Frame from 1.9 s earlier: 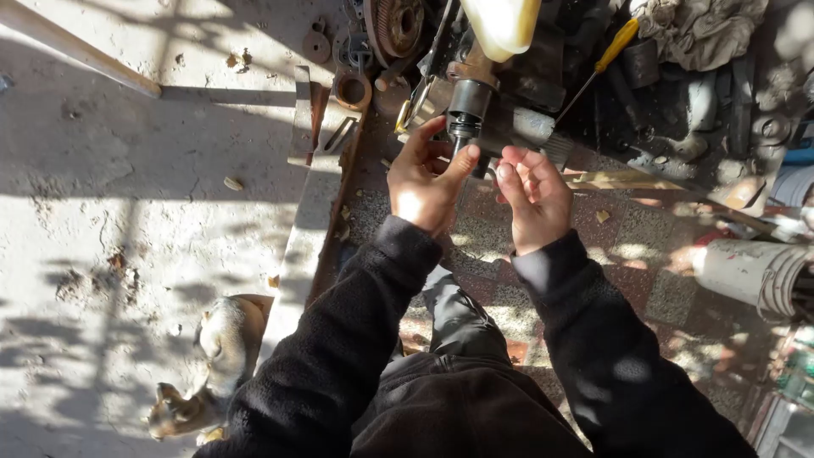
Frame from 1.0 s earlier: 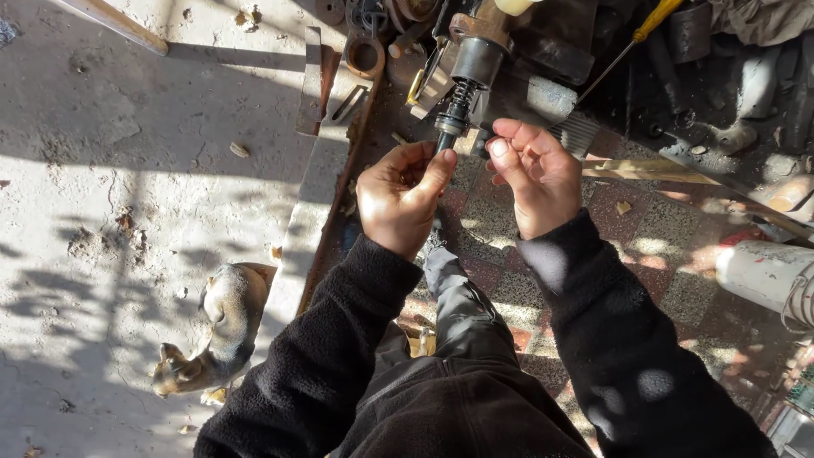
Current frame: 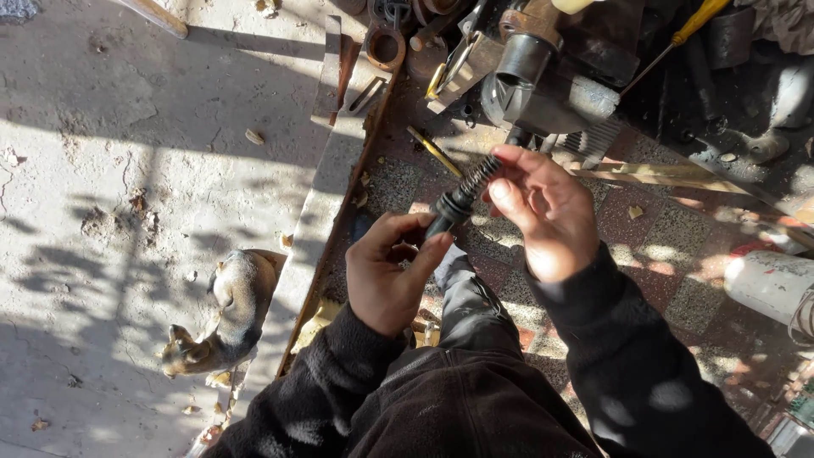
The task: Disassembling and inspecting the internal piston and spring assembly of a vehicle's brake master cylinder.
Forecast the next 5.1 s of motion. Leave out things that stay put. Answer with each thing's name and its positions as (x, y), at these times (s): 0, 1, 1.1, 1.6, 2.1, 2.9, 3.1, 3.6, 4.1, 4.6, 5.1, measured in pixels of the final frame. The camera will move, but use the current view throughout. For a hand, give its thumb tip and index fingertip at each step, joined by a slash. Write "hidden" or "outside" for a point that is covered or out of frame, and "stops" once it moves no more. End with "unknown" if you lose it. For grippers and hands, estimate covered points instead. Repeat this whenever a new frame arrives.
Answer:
black piston with coil spring: (459, 202) (433, 297) (431, 301) (429, 326) (426, 351) (426, 346) (423, 345) (406, 342) (421, 340) (425, 328) (405, 336)
left hand: (445, 240)/(435, 222) (422, 301)/(412, 273) (423, 303)/(413, 275) (432, 322)/(424, 290) (428, 352)/(428, 321) (406, 391)/(406, 363) (401, 388)/(401, 359) (390, 375)/(388, 352) (396, 378)/(390, 350) (390, 390)/(375, 322) (396, 383)/(376, 323)
right hand: (497, 193)/(494, 166) (453, 331)/(455, 303) (449, 335)/(454, 309) (438, 364)/(436, 340) (426, 379)/(425, 355) (467, 342)/(470, 297) (467, 340)/(470, 297) (432, 365)/(445, 293) (458, 328)/(475, 290) (459, 323)/(475, 287) (452, 324)/(471, 294)

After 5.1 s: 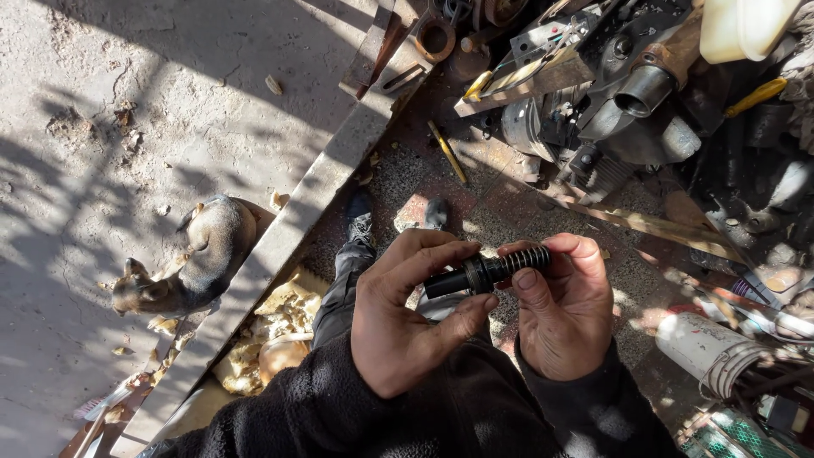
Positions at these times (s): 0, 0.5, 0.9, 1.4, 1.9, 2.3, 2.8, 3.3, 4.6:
black piston with coil spring: (485, 272) (493, 271) (495, 268) (496, 280) (596, 314) (597, 346) (570, 346) (568, 348) (577, 328)
left hand: (490, 310)/(473, 249) (488, 308)/(476, 251) (495, 309)/(481, 251) (508, 315)/(493, 255) (600, 253)/(614, 188) (653, 156)/(751, 103) (591, 141)/(659, 87) (557, 163)/(582, 100) (574, 189)/(636, 119)
right hand: (525, 271)/(547, 245) (534, 268)/(553, 249) (533, 266)/(555, 249) (534, 267)/(527, 244) (634, 302)/(622, 281) (634, 338)/(626, 311) (606, 333)/(595, 310) (602, 336)/(590, 313) (606, 313)/(598, 293)

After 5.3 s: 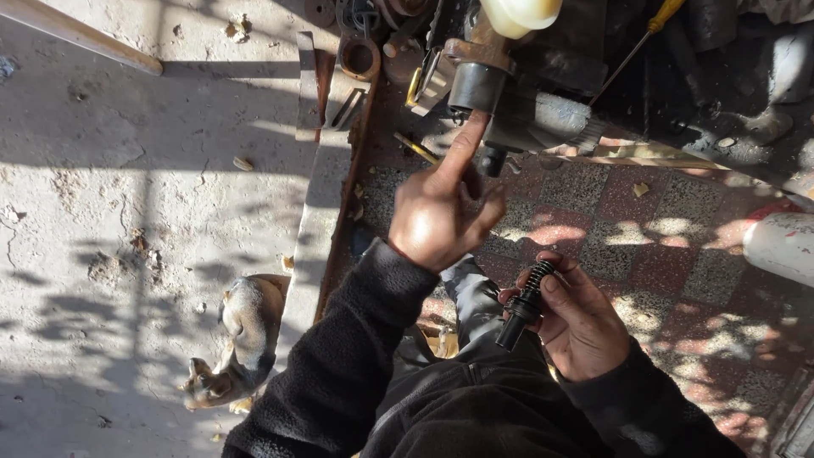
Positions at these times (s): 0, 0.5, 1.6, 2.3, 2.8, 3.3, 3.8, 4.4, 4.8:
black piston with coil spring: (525, 305) (536, 317) outside outside outside outside outside hidden outside
left hand: (502, 202)/(473, 120) (430, 225)/(411, 170) (413, 375)/(409, 319) (337, 378)/(294, 313) (251, 371)/(191, 318) (220, 397)/(142, 330) (229, 319)/(119, 250) (175, 285)/(44, 203) (48, 252)/outside
right hand: (552, 283)/(541, 259) (556, 292)/(547, 273) (507, 317)/(515, 298) (416, 320)/(429, 301) (344, 325)/(363, 308) (318, 356)/(359, 316) (328, 272)/(356, 225) (259, 236)/(291, 168) (165, 200)/(183, 141)

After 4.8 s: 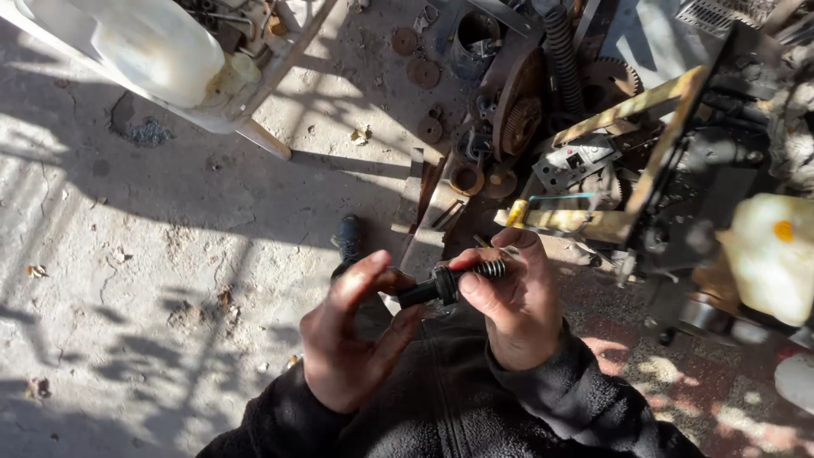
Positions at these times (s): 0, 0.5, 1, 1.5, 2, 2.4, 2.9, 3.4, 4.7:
black piston with coil spring: (449, 284) (314, 202) (250, 135) (197, 94) (237, 80) (272, 87) stops
brake master cylinder with yellowish reservoir: (757, 267) (757, 267) (757, 267) (757, 267) (757, 267) (757, 267) (757, 267) (757, 267) (739, 258)
metal vise handle: (664, 333) (664, 333) (664, 333) (664, 333) (664, 333) (664, 333) (664, 333) (664, 333) (678, 352)
left hand: (418, 314)/(380, 252) (324, 274)/(275, 191) (300, 235)/(262, 167) (265, 176)/(242, 172) (282, 150)/(261, 156) (269, 158)/(245, 164) (322, 240)/(311, 222) (535, 289)/(522, 267) (643, 255)/(612, 232)
right hand: (468, 282)/(492, 243) (406, 256)/(417, 222) (371, 224)/(381, 192) (416, 257)/(421, 233) (457, 302)/(457, 283) (466, 306)/(465, 285) (503, 348)/(508, 328) (588, 369)/(593, 362) (598, 350)/(597, 338)

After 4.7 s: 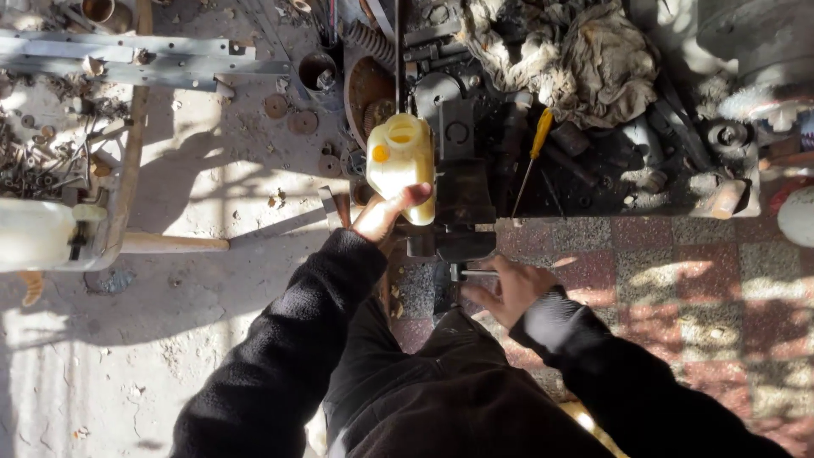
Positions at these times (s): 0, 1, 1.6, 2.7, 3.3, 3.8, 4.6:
brake master cylinder with yellowish reservoir: (403, 178) (490, 170) (516, 180) (585, 196) (486, 195) (502, 173) (456, 163)
metal vise handle: (476, 272) hidden hidden hidden (389, 286) stops
left hand: (422, 193)/(424, 176) (453, 238)/(442, 182) (443, 251)/(424, 175) (465, 253)/(440, 169) (424, 252)/(410, 174) (411, 230)/(395, 156) (360, 194)/(356, 141)
right hand: (469, 291)/(494, 273) (445, 270)/(425, 262) (437, 269)/(419, 261) (430, 266)/(410, 259) (464, 200)/(464, 172) (442, 188)/(424, 167) (473, 176)/(467, 155)

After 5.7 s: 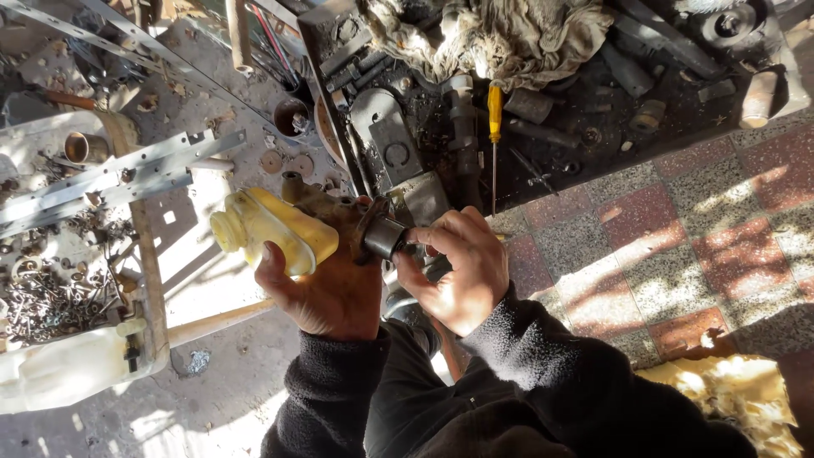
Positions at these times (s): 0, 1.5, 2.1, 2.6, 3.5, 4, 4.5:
brake master cylinder with yellowish reservoir: (305, 229) (278, 256) (276, 252) (267, 249) (306, 251) (314, 237) (301, 237)
left hand: (266, 249)/(295, 183) (268, 283)/(281, 201) (271, 269)/(281, 196) (259, 275)/(281, 195) (316, 287)/(304, 188) (327, 271)/(329, 188) (299, 263)/(306, 192)
right hand: (404, 258)/(411, 236) (407, 259)/(396, 234) (399, 240)/(402, 215) (401, 236)/(404, 218) (417, 226)/(419, 214) (427, 227)/(428, 214) (418, 234)/(417, 218)

